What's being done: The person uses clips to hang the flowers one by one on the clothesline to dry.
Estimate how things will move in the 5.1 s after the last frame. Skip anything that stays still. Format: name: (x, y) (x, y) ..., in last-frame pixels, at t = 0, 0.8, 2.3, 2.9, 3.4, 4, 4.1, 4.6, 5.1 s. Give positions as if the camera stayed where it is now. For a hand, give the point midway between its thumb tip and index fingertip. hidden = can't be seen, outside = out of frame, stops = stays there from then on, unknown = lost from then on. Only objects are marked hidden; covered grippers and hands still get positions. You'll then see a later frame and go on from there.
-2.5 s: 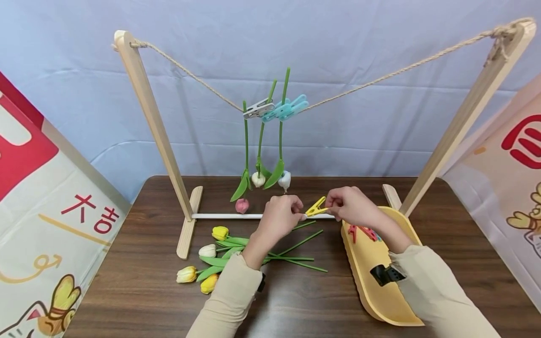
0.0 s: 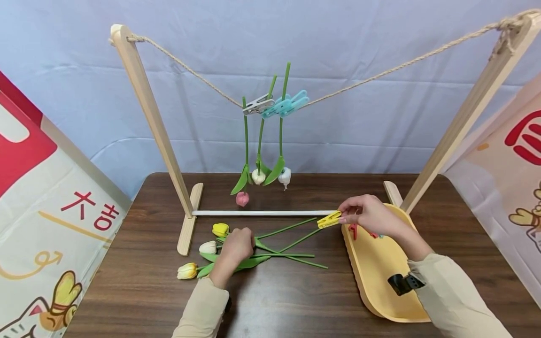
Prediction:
yellow clothespin: (330, 220) (331, 222) (332, 224) (339, 225) (341, 225) (343, 225) (344, 224) (345, 217) (346, 203)
bright yellow tulip: (267, 249) (267, 249) (269, 249) (267, 241) (266, 240) (266, 231) (266, 228) (282, 172) (298, 144)
left hand: (254, 248) (243, 245) (283, 239) (280, 233) (280, 232) (278, 225) (277, 223) (290, 174) (307, 145)
right hand: (346, 218) (347, 220) (349, 222) (355, 223) (356, 224) (359, 223) (360, 222) (362, 216) (363, 198)

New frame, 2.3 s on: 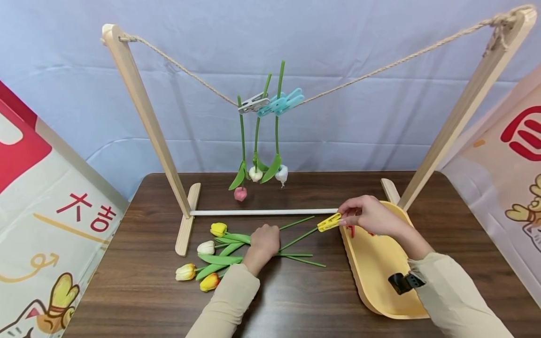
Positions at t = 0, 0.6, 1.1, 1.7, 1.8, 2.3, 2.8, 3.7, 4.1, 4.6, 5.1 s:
yellow clothespin: (330, 223) (337, 223) (338, 223) (341, 223) (342, 223) (342, 215) (344, 201) (320, 93) (307, 104) (311, 99) (311, 97)
bright yellow tulip: (267, 249) (265, 240) (264, 239) (264, 231) (264, 227) (278, 172) (294, 143) (292, 140) (293, 138) (293, 135) (295, 130)
left hand: (281, 238) (277, 232) (278, 232) (276, 224) (274, 222) (286, 173) (303, 144) (300, 140) (300, 138) (299, 137) (293, 156)
right hand: (346, 220) (352, 221) (353, 222) (356, 221) (357, 220) (359, 214) (360, 197) (340, 85) (326, 96) (332, 103) (350, 172)

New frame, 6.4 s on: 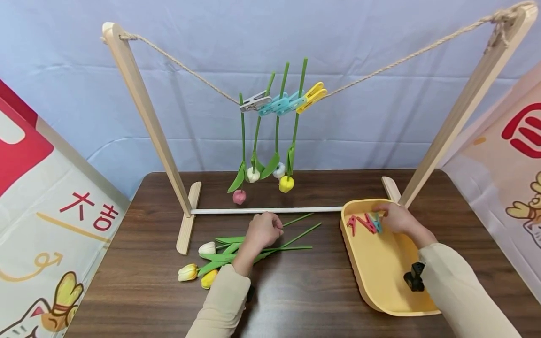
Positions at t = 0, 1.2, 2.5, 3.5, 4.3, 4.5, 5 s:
light blue clothespin: (377, 223) (373, 218) (317, 222) (329, 227) (333, 226) (336, 225) (345, 221)
pale yellow-orange tulip: (249, 253) (249, 253) (249, 253) (250, 254) (247, 227) (242, 213) (238, 191)
left hand: (287, 231) (304, 234) (314, 221) (286, 245) (269, 215) (261, 201) (254, 176)
right hand: (381, 215) (386, 220) (332, 222) (345, 227) (350, 227) (352, 226) (361, 222)

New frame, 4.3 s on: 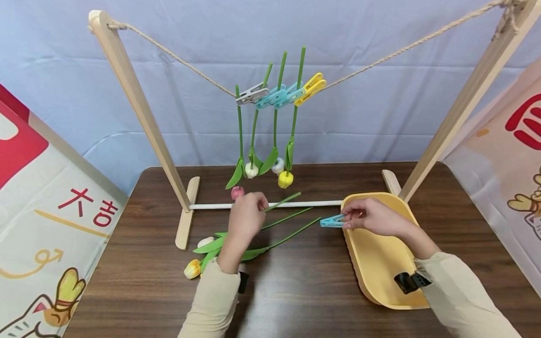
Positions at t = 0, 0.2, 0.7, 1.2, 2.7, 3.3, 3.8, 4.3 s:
light blue clothespin: (332, 222) (335, 220) (345, 216) (346, 216) (347, 107) (346, 69) (333, 88) (329, 91)
pale yellow-orange tulip: (244, 224) (239, 210) (235, 188) (244, 169) (309, 143) (308, 138) stops
left hand: (268, 210) (260, 197) (251, 171) (257, 152) (324, 115) (322, 107) stops
right hand: (349, 222) (351, 221) (361, 217) (362, 218) (367, 107) (371, 64) (355, 81) (351, 83)

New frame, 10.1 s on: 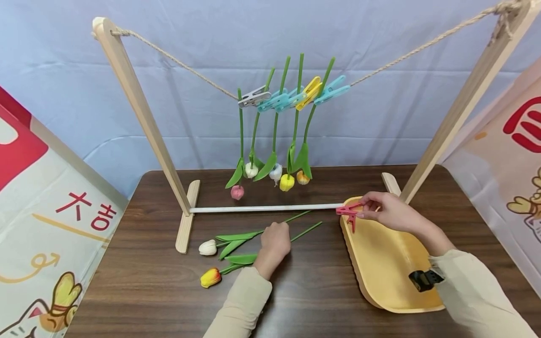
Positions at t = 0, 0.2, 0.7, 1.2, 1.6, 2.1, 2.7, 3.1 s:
red clothespin: (349, 209) (355, 212) (366, 215) (369, 212) (370, 212) (370, 208) (367, 144) (370, 95)
red and yellow tulip: (268, 252) (268, 253) (269, 252) (284, 219) (305, 180) (324, 151) (324, 143) (326, 138)
left hand: (291, 239) (288, 242) (289, 242) (290, 215) (306, 182) (331, 150) (332, 138) (333, 134)
right hand: (365, 212) (371, 213) (383, 215) (385, 212) (386, 212) (385, 208) (383, 147) (392, 94)

